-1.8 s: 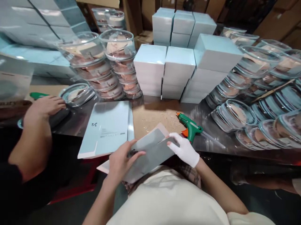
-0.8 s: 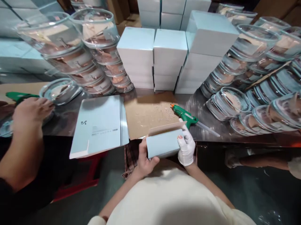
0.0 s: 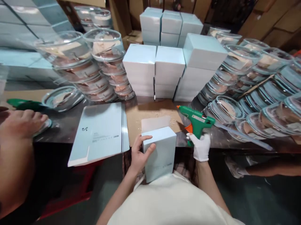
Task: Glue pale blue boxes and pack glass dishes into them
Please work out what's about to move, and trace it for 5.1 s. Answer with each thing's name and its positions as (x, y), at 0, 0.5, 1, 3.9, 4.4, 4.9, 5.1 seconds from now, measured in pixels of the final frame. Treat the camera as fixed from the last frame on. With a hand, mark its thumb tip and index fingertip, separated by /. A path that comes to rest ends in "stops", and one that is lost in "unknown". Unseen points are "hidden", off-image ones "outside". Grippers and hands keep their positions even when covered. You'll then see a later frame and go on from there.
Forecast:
green hot glue gun: (197, 121) (177, 144) (187, 126) (189, 130) stops
pale blue box: (159, 153) (165, 150) (162, 149) (158, 136) (167, 135) (163, 134) (165, 135)
lidded glass dish: (225, 110) (225, 110) (225, 110) (247, 113) (180, 129) (162, 135) (162, 134)
left hand: (154, 143)/(152, 138) (164, 141)/(161, 136) (157, 143)/(154, 138) (153, 144)/(139, 129) (156, 154)/(149, 130) (155, 155)/(143, 132) (149, 153)/(147, 133)
right hand: (189, 130)/(195, 131) (169, 152)/(173, 151) (183, 129)/(180, 132) (225, 120)/(264, 96) (200, 136)/(190, 112) (193, 148)/(196, 122) (186, 144)/(171, 131)

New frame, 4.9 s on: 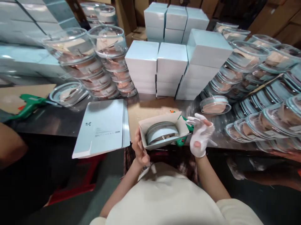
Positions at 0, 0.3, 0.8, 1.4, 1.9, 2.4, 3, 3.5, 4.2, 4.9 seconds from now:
green hot glue gun: (186, 129) (186, 129) (186, 129) (187, 126) hidden hidden (177, 118) stops
pale blue box: (162, 133) (164, 133) (161, 137) (158, 138) (164, 150) (162, 148) (165, 147) (159, 148) (164, 114) (174, 43)
left hand: (153, 152)/(143, 129) (148, 150)/(146, 130) (153, 147)/(149, 135) (152, 143)/(147, 136) (165, 141)/(161, 135) (160, 144)/(156, 138) (158, 144)/(154, 138) (154, 139)/(150, 137) (119, 123)/(123, 112) (103, 118)/(89, 114)
right hand: (191, 147)/(196, 122) (184, 143)/(170, 129) (179, 127)/(180, 117) (185, 130)/(187, 134) unknown

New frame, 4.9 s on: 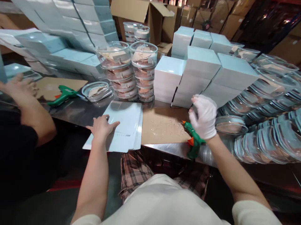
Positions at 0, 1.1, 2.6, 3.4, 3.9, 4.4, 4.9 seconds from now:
green hot glue gun: (194, 137) (194, 137) (194, 137) (223, 152) (196, 154) (198, 139) (201, 137)
pale blue box: (118, 127) (154, 163) (165, 162) (175, 158) (172, 158) (170, 158) (173, 164)
left hand: (122, 119)/(110, 113) (157, 156)/(153, 148) (162, 161)/(159, 154) (173, 151)/(169, 144) (173, 154)/(169, 146) (164, 152)/(159, 145) (163, 154)/(157, 141)
right hand: (190, 109)/(190, 97) (184, 143)/(181, 143) (198, 146)/(198, 145) (202, 157)/(199, 154) (187, 160)/(191, 162) (199, 137)/(197, 145) (191, 158)/(180, 147)

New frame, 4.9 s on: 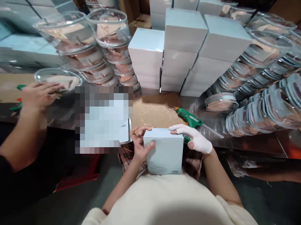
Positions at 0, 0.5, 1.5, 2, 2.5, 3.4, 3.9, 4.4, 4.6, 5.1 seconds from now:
green hot glue gun: (189, 119) (189, 119) (189, 119) (189, 119) (189, 119) (202, 117) (195, 119) (190, 120) stops
pale blue box: (165, 151) (147, 137) (158, 133) (164, 130) (170, 128) (166, 139) (163, 149) (161, 148) (161, 149) (169, 156)
lidded glass dish: (221, 103) (221, 103) (258, 96) (173, 126) (168, 129) hidden hidden hidden hidden hidden
left hand: (153, 143)/(145, 131) (126, 135)/(120, 132) (155, 152)/(132, 120) unknown
right hand: (181, 143)/(171, 133) (183, 147)/(179, 136) (260, 98)/(286, 76) (210, 147)/(185, 114) unknown

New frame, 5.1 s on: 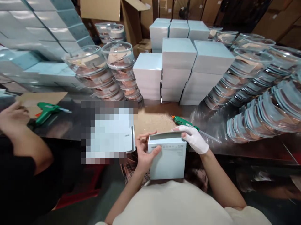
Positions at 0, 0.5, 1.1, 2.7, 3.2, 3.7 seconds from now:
pale blue box: (179, 53) (179, 53) hidden (186, 43) (183, 37) (182, 39)
pale blue box: (167, 156) (164, 150) (137, 26) (160, 41) (161, 36) (161, 38)
stack of pale blue boxes: (174, 79) (174, 79) (174, 79) (183, 66) (181, 57) (181, 61)
left hand: (159, 145)/(149, 136) (155, 137)/(152, 138) (106, 121)/(113, 114) (163, 82)/(152, 76) (162, 78)/(155, 68) (175, 103)/(174, 94)
right hand: (180, 135)/(171, 130) (175, 144)/(173, 133) (153, 64)/(152, 38) (197, 84)/(203, 82) (194, 77)/(197, 76) (189, 97)/(192, 93)

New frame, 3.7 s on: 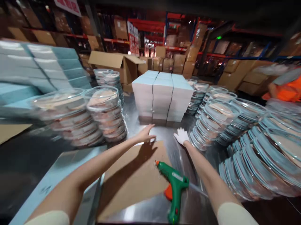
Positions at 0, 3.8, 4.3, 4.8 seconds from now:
pale blue box: (59, 181) (59, 181) (59, 181) (69, 191)
stack of lidded glass dishes: (261, 159) (286, 186) (272, 183) (240, 201)
left hand: (157, 145)/(156, 133) (202, 184)/(196, 150) (235, 187)/(222, 154) (61, 184)/(32, 185)
right hand: (174, 134)/(177, 130) (274, 160)/(258, 139) (270, 167)/(248, 133) outside

